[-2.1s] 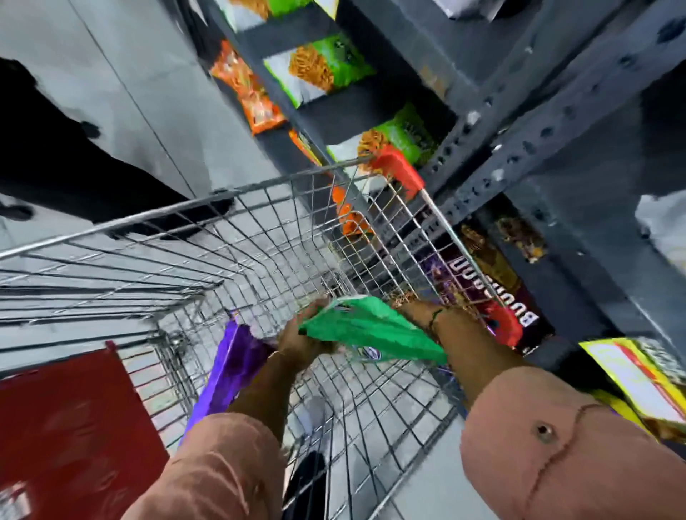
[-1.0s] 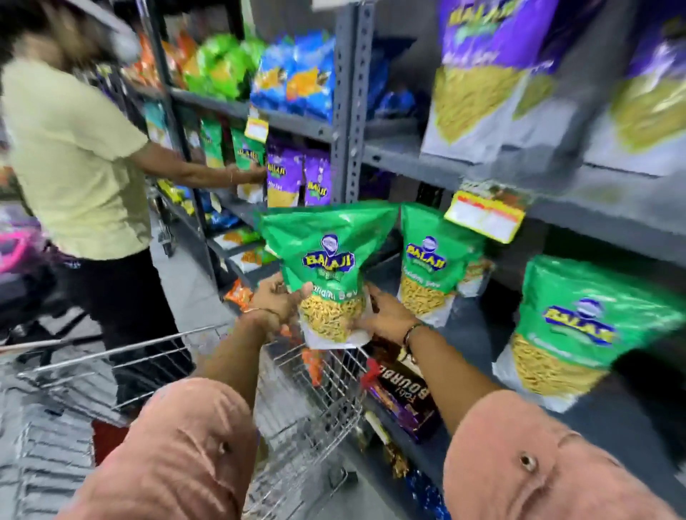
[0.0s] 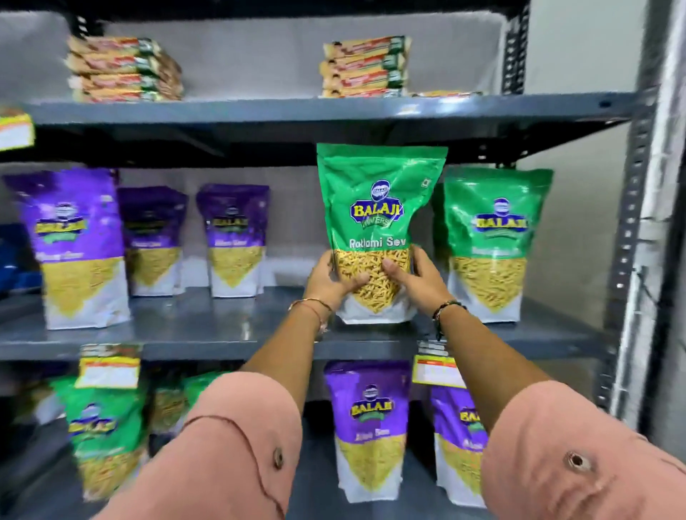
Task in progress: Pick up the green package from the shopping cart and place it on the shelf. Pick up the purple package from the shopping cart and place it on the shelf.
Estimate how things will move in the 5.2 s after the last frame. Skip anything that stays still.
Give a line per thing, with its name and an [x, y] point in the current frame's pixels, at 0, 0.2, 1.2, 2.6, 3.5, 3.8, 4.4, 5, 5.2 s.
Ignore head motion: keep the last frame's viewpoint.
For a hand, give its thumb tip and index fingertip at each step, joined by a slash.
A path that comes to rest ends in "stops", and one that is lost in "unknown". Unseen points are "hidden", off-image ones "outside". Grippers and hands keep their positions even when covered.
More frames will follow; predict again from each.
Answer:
green Balaji Ratlami Sev package: [376, 231] [413, 248] hidden hidden hidden [348, 249] [348, 249] [393, 247] [401, 244]
purple Balaji Aloo Sev package: hidden hidden hidden outside outside [163, 243] [178, 252] [165, 256] [165, 256]
left hand: [368, 281]/[352, 258] [401, 294]/[383, 272] outside outside outside [119, 276]/[119, 270] [138, 259]/[122, 246] [367, 270]/[321, 236] [424, 290]/[359, 249]
right hand: [381, 260]/[398, 245] [416, 273]/[435, 261] [46, 418]/[71, 354] outside outside/[34, 347] [151, 285]/[187, 283] [181, 288]/[216, 276] [409, 255]/[417, 236] [467, 264]/[498, 236]

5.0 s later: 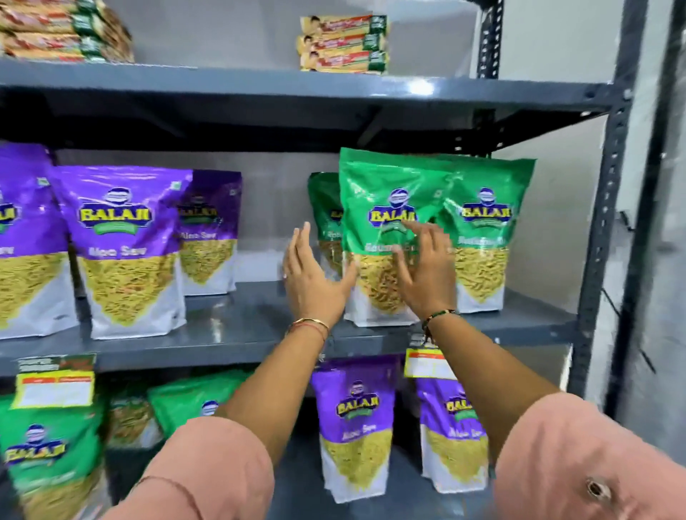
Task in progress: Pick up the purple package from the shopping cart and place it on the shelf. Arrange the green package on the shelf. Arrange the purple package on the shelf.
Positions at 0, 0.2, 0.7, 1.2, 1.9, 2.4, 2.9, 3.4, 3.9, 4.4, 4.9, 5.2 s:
green Balaji Ratlami Sev package: [388, 236] [394, 233] [380, 234] [364, 233] [361, 233] stops
purple Balaji Aloo Sev package: [123, 249] [123, 249] [123, 249] [123, 249] [123, 249] [123, 249] [123, 249] [123, 249] [136, 247] [165, 241] [175, 242] [176, 241]
green Balaji Ratlami Sev package: [482, 234] [475, 231] [463, 233] [466, 233] [468, 232] [467, 231] [470, 237] [470, 237] [470, 237] hidden hidden hidden
purple Balaji Aloo Sev package: [24, 241] [24, 241] [24, 241] [24, 241] [24, 241] [24, 241] [24, 241] [24, 241] outside [1, 241] stops
left hand: [358, 262]/[306, 226] [416, 281]/[347, 240] [407, 298]/[354, 250] [396, 301]/[338, 255] [392, 299]/[337, 255] [393, 300]/[336, 255] [393, 301]/[335, 255] [324, 275]/[270, 248] [33, 304]/outside [52, 318]/outside stops
right hand: [401, 245]/[408, 225] [456, 254]/[486, 225] [444, 284]/[492, 239] [442, 288]/[498, 241] [443, 288]/[496, 241] [441, 284]/[495, 242] [404, 201]/[404, 212] [374, 190]/[395, 161] [78, 295]/[170, 243] [102, 318]/[176, 254] [115, 317]/[179, 255] [115, 317]/[181, 255]

